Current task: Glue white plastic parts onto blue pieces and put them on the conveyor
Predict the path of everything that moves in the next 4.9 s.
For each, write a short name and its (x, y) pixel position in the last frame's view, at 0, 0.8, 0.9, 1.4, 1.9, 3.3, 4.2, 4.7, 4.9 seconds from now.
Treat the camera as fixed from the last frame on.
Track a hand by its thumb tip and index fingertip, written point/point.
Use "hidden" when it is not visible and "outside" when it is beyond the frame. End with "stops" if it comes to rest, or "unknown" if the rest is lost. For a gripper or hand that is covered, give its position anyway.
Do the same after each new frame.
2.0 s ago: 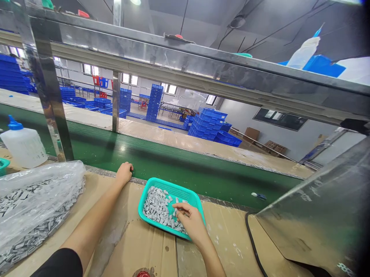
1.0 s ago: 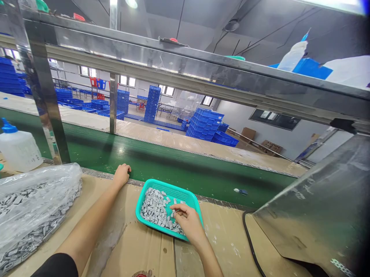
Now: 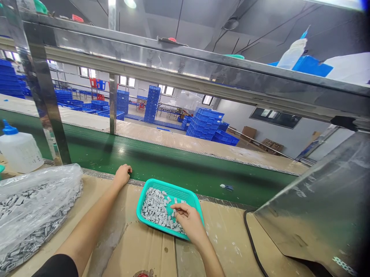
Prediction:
blue piece with white tip: (227, 187) (227, 187) (227, 187) (227, 187) (227, 187) outside outside outside outside
small white plastic part: (175, 212) (175, 213) (174, 213) (174, 213) (175, 214) outside outside outside outside
left hand: (133, 172)/(131, 171) (133, 172)/(131, 170) (133, 172)/(131, 171) (133, 173)/(131, 172) (133, 174)/(131, 173) (111, 273)/(117, 241) outside/(123, 255) (111, 271)/(122, 261) outside
right hand: (177, 213)/(170, 208) (177, 214)/(170, 209) (177, 214)/(170, 209) (176, 214)/(170, 208) (178, 216)/(170, 208) outside outside outside outside

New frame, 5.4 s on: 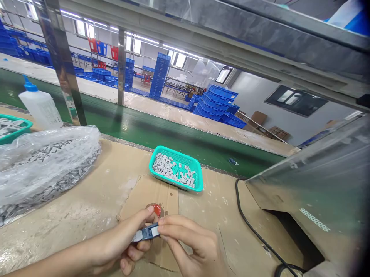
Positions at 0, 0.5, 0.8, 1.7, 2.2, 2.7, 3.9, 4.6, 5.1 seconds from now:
blue piece with white tip: (147, 233) (155, 240) (170, 238) (145, 133) stops
blue piece with white tip: (233, 162) (233, 162) (233, 162) (233, 162) (233, 162) (245, 154) (142, 194) (141, 181) (141, 187)
small white plastic part: (155, 230) (161, 227) (165, 229) hidden hidden hidden hidden hidden hidden
left hand: (155, 204)/(154, 234) (163, 222)/(167, 236) (168, 228)/(174, 234) (143, 137)/(142, 134) (165, 137)/(166, 128) (208, 160)/(207, 156) (158, 204)/(148, 200) (144, 186)/(147, 181) (145, 188)/(147, 185)
right hand: (168, 232)/(157, 230) (173, 239)/(155, 236) (173, 240)/(172, 218) (193, 176)/(186, 171) (177, 177)/(179, 178) (181, 178)/(177, 176) (164, 207)/(156, 207) (163, 210)/(154, 211) (163, 210)/(155, 211)

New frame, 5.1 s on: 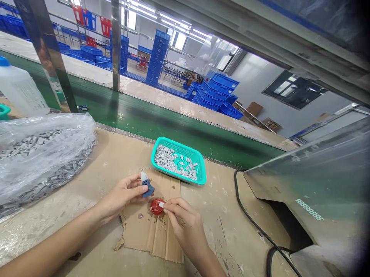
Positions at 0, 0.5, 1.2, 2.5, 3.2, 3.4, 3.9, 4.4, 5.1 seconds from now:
blue piece with white tip: (147, 185) (149, 190) (149, 192) (154, 194) (148, 183) (149, 190) (153, 194) (148, 187) (146, 185)
small white plastic part: (161, 205) (167, 197) (165, 200) (210, 200) stops
small white plastic part: hidden hidden hidden hidden hidden (176, 192) (160, 207) (160, 201) (161, 207)
left hand: (150, 185)/(151, 181) (154, 190)/(155, 184) (153, 189)/(151, 187) (156, 199)/(154, 194) (152, 188)/(150, 184) (154, 192)/(155, 190) (158, 197)/(156, 194) (155, 190)/(154, 188) (153, 190)/(151, 187)
right hand: (169, 208)/(161, 209) (171, 199)/(167, 199) (170, 203)/(164, 205) (213, 186)/(214, 190) (180, 157)/(180, 158) (178, 186)/(175, 187) (167, 213)/(157, 208) (167, 204)/(161, 203) (169, 212)/(158, 211)

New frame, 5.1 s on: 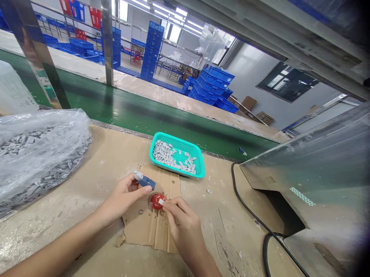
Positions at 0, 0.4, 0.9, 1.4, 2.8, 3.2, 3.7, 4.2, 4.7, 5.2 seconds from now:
blue piece with white tip: (145, 181) (149, 186) (152, 193) (151, 197) (118, 120) stops
blue piece with white tip: (242, 152) (242, 152) (242, 152) (242, 152) (242, 152) (279, 147) (305, 137) (143, 209) (135, 174) (134, 175)
small white plastic part: hidden hidden hidden hidden (219, 169) (245, 192) (214, 189) (160, 220) (164, 199) (160, 200)
left hand: (153, 185)/(151, 183) (155, 193)/(155, 188) (158, 202)/(157, 196) (159, 206)/(155, 202) (202, 136)/(205, 129) (210, 149)/(208, 146) (202, 142)/(213, 141) (166, 219)/(151, 211) (138, 179)/(142, 173) (146, 182)/(145, 173)
right hand: (170, 207)/(159, 206) (169, 206)/(159, 207) (169, 200)/(165, 198) (162, 205)/(154, 203) (220, 171)/(215, 159) (243, 195)/(243, 193) (214, 192)/(213, 186) (168, 222)/(159, 220) (172, 201)/(166, 203) (167, 208)/(160, 206)

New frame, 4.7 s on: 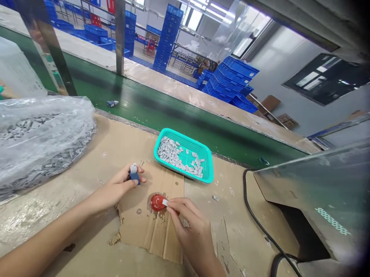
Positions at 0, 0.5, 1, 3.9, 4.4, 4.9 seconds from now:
blue piece with white tip: (134, 174) (137, 178) (148, 191) hidden (136, 115) (136, 115)
white glue bottle with blue nozzle: (17, 71) (17, 71) (17, 71) hidden (104, 158) (108, 185)
left hand: (139, 178)/(144, 171) (147, 182)/(148, 171) (154, 199)/(154, 187) unknown
right hand: (174, 206)/(167, 207) (168, 213)/(160, 209) (175, 207)/(170, 203) unknown

